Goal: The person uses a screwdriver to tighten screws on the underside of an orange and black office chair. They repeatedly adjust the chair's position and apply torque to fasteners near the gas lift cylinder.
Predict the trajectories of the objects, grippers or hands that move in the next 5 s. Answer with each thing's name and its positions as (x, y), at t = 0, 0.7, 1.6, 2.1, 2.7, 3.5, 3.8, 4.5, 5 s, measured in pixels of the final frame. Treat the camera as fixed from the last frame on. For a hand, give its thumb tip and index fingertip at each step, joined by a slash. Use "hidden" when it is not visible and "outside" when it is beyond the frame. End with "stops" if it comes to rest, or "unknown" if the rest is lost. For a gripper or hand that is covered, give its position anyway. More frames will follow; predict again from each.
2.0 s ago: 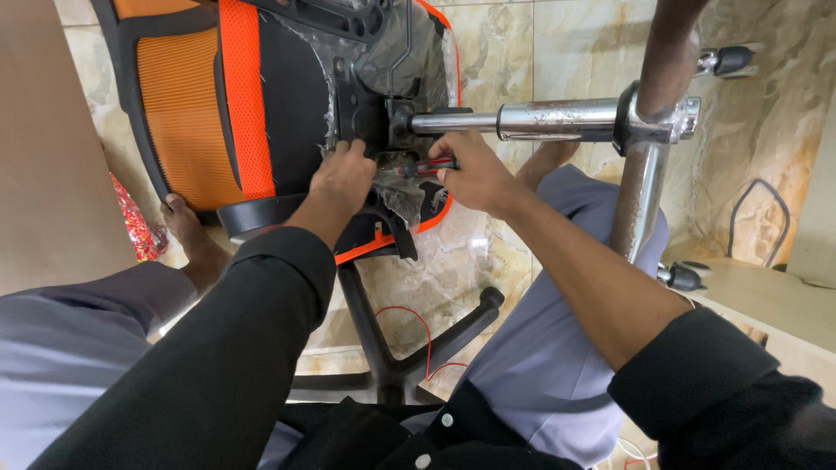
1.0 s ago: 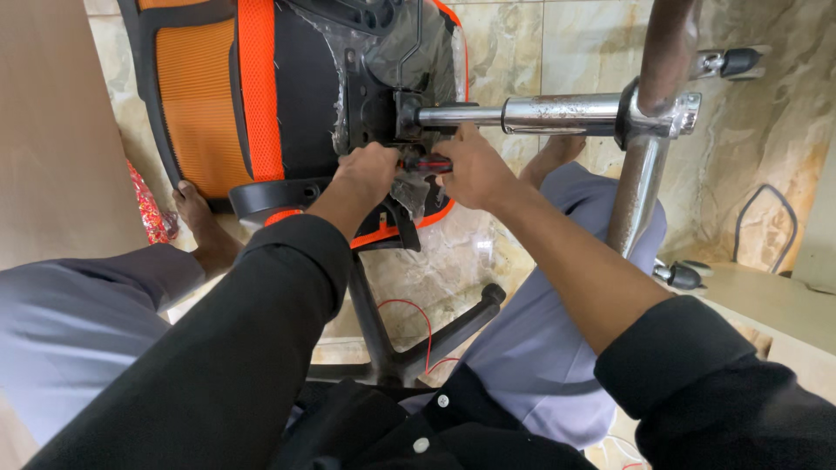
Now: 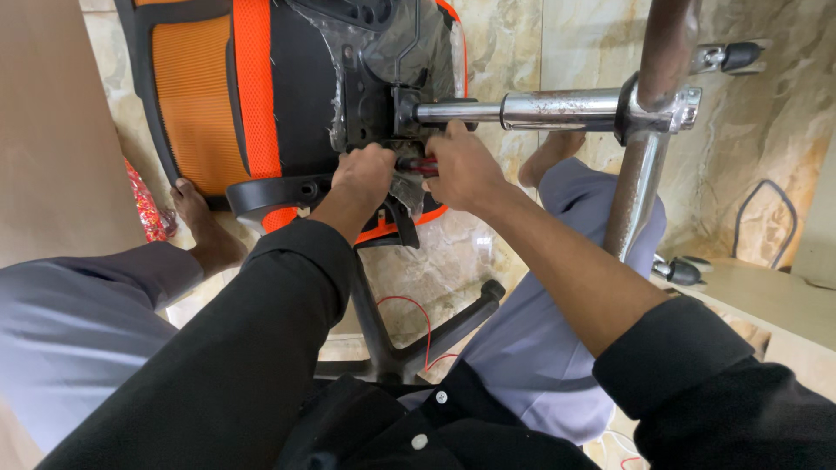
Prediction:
right hand: (422, 187)/(432, 157) (426, 165)/(434, 169) (438, 169)/(436, 143) (422, 175)/(425, 152) (432, 167)/(431, 143) (420, 170)/(429, 148) (433, 162)/(444, 150) (415, 160)/(425, 146) (428, 162)/(437, 146)

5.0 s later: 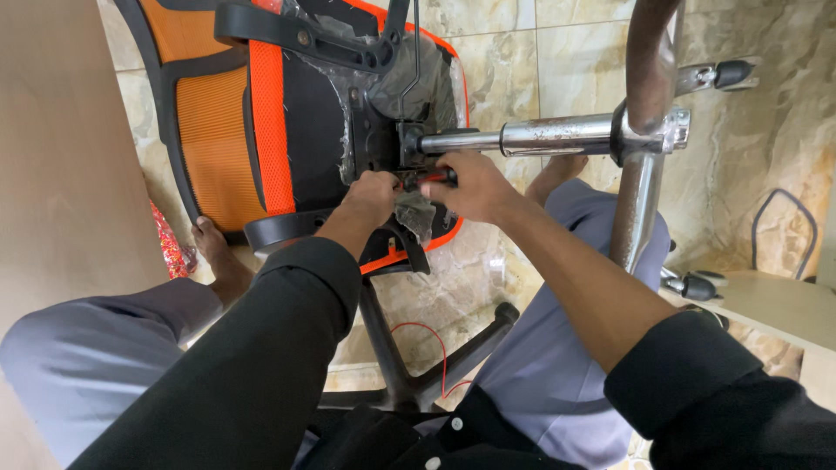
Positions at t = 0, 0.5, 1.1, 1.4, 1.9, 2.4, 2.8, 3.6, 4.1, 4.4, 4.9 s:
red and black screwdriver: (421, 178) (418, 182) (414, 180) (416, 184) (419, 182) (415, 182) (414, 182) (405, 190) (412, 194) (416, 198) (407, 199)
left hand: (391, 195)/(393, 185) (381, 194)/(384, 187) (388, 198)/(384, 188) (383, 200)/(383, 191) (382, 201)/(386, 188) (382, 201)/(386, 192) (378, 200)/(384, 190) (382, 201)/(386, 193) (386, 201)/(383, 190) (386, 201)/(383, 191) (382, 209)/(386, 190)
right hand: (430, 189)/(438, 173) (422, 194)/(430, 173) (422, 174)/(433, 155) (424, 195)/(430, 174) (428, 197)/(428, 170) (428, 192)/(428, 165) (421, 188)/(428, 166) (414, 182)/(427, 187) (425, 206)/(434, 199) (429, 213)/(430, 193) (412, 196)/(425, 214)

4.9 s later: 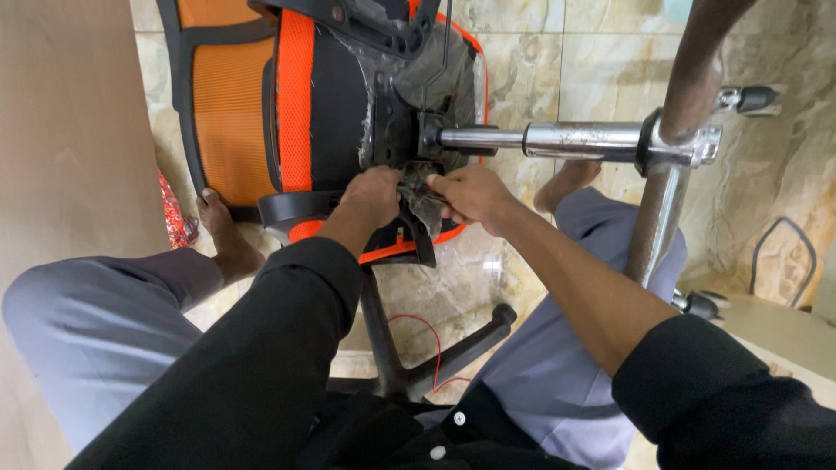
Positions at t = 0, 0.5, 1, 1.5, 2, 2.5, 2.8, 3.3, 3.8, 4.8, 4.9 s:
right hand: (424, 184)/(436, 203) (422, 195)/(427, 181) (425, 199)/(425, 178) (420, 191)/(431, 178) (421, 182)/(425, 195) (415, 187)/(419, 178) (423, 180)/(429, 192) (417, 182)/(424, 180) (419, 196)/(424, 182) (416, 176)/(423, 192) (418, 181)/(428, 193)

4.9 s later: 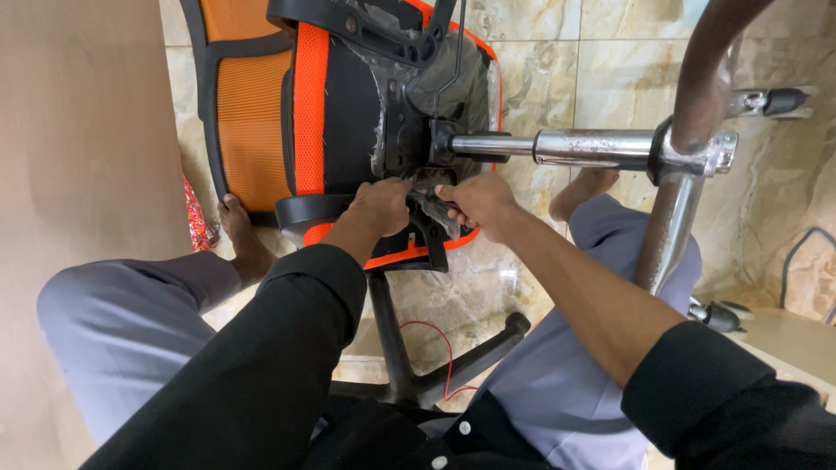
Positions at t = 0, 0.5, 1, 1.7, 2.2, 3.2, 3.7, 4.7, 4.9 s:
red and black screwdriver: (430, 193) (432, 197) (432, 193) (430, 195) (430, 195) (434, 195) (467, 206) (455, 187) (453, 186)
orange and black office chair: (409, 137) (412, 140) (412, 133) (412, 135) (412, 135) (414, 136) (425, 140) (429, 158) (428, 166)
left hand: (405, 211)/(407, 188) (398, 213)/(406, 190) (398, 220)/(404, 180) (399, 220)/(405, 186) (397, 217)/(406, 184) (402, 217)/(404, 190) (385, 214)/(378, 183) (397, 232)/(396, 201) (399, 251)/(405, 215)
right hand: (438, 195)/(447, 207) (440, 209)/(443, 202) (439, 195)/(454, 194) (432, 200)/(445, 203) (429, 199)/(442, 211) (435, 206)/(452, 203) (464, 219)/(477, 207) (459, 207)/(477, 195) (457, 209)/(471, 190)

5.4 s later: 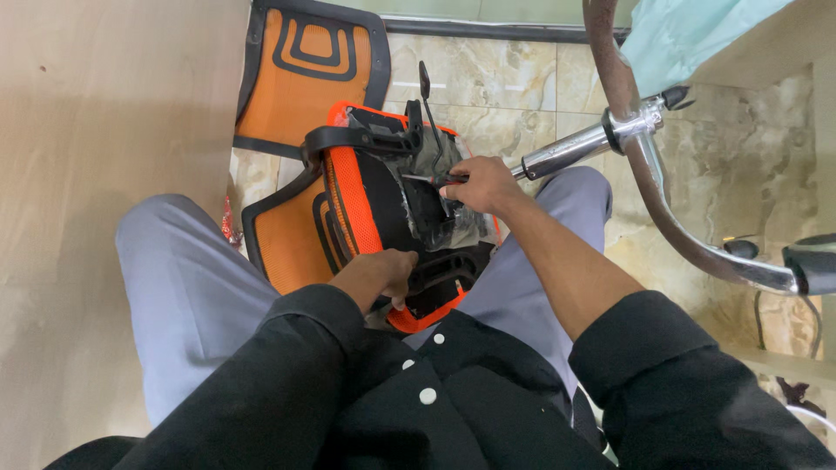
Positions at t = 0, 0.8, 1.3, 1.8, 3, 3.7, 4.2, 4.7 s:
red and black screwdriver: (439, 180) (424, 145) (426, 146) (426, 152) (421, 152) (417, 146) (411, 147) (406, 146)
orange and black office chair: (418, 206) (430, 217) (433, 215) (434, 213) (431, 206) (433, 206) (431, 206) (426, 200)
left hand: (400, 311)/(413, 267) (384, 185)/(389, 154) (384, 173)/(389, 173) (392, 181)/(388, 169) (375, 167)/(379, 164) (383, 171)/(380, 164) (393, 172)/(388, 167) (369, 190)/(370, 152)
right hand: (446, 194)/(453, 178) (433, 159)/(433, 143) (442, 156)/(438, 141) (441, 161)/(436, 148) (439, 157)/(438, 147) (429, 155)/(429, 149) (421, 156)/(425, 149) (417, 157)/(422, 151)

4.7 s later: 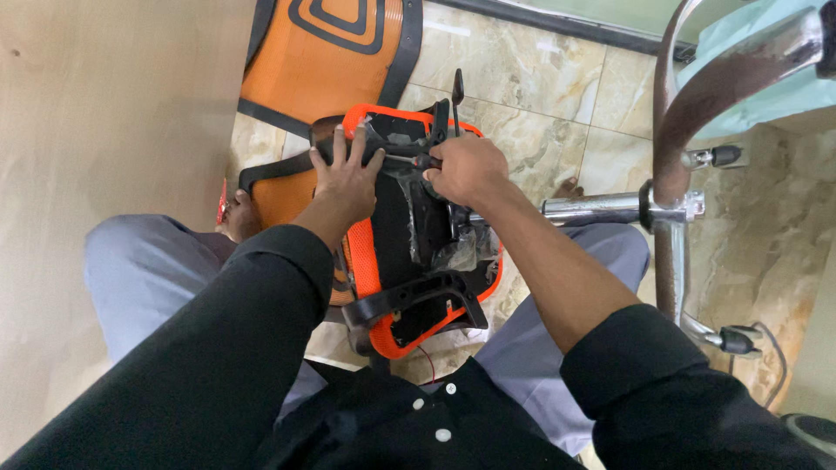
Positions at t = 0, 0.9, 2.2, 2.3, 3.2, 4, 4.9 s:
red and black screwdriver: (421, 161) (461, 202) (447, 175) (448, 175) (445, 179) (456, 181) (449, 193)
left hand: (370, 193)/(379, 150) (360, 220)/(377, 201) (372, 216)/(384, 200) (373, 216)/(385, 202) (372, 216)/(385, 204) (439, 189)/(441, 182) (440, 194)/(444, 187)
right hand: (429, 176)/(437, 169) (472, 218)/(471, 194) (459, 191)/(457, 171) (459, 190)/(456, 171) (456, 193)/(453, 175) (457, 193)/(459, 199) (454, 206)/(463, 199)

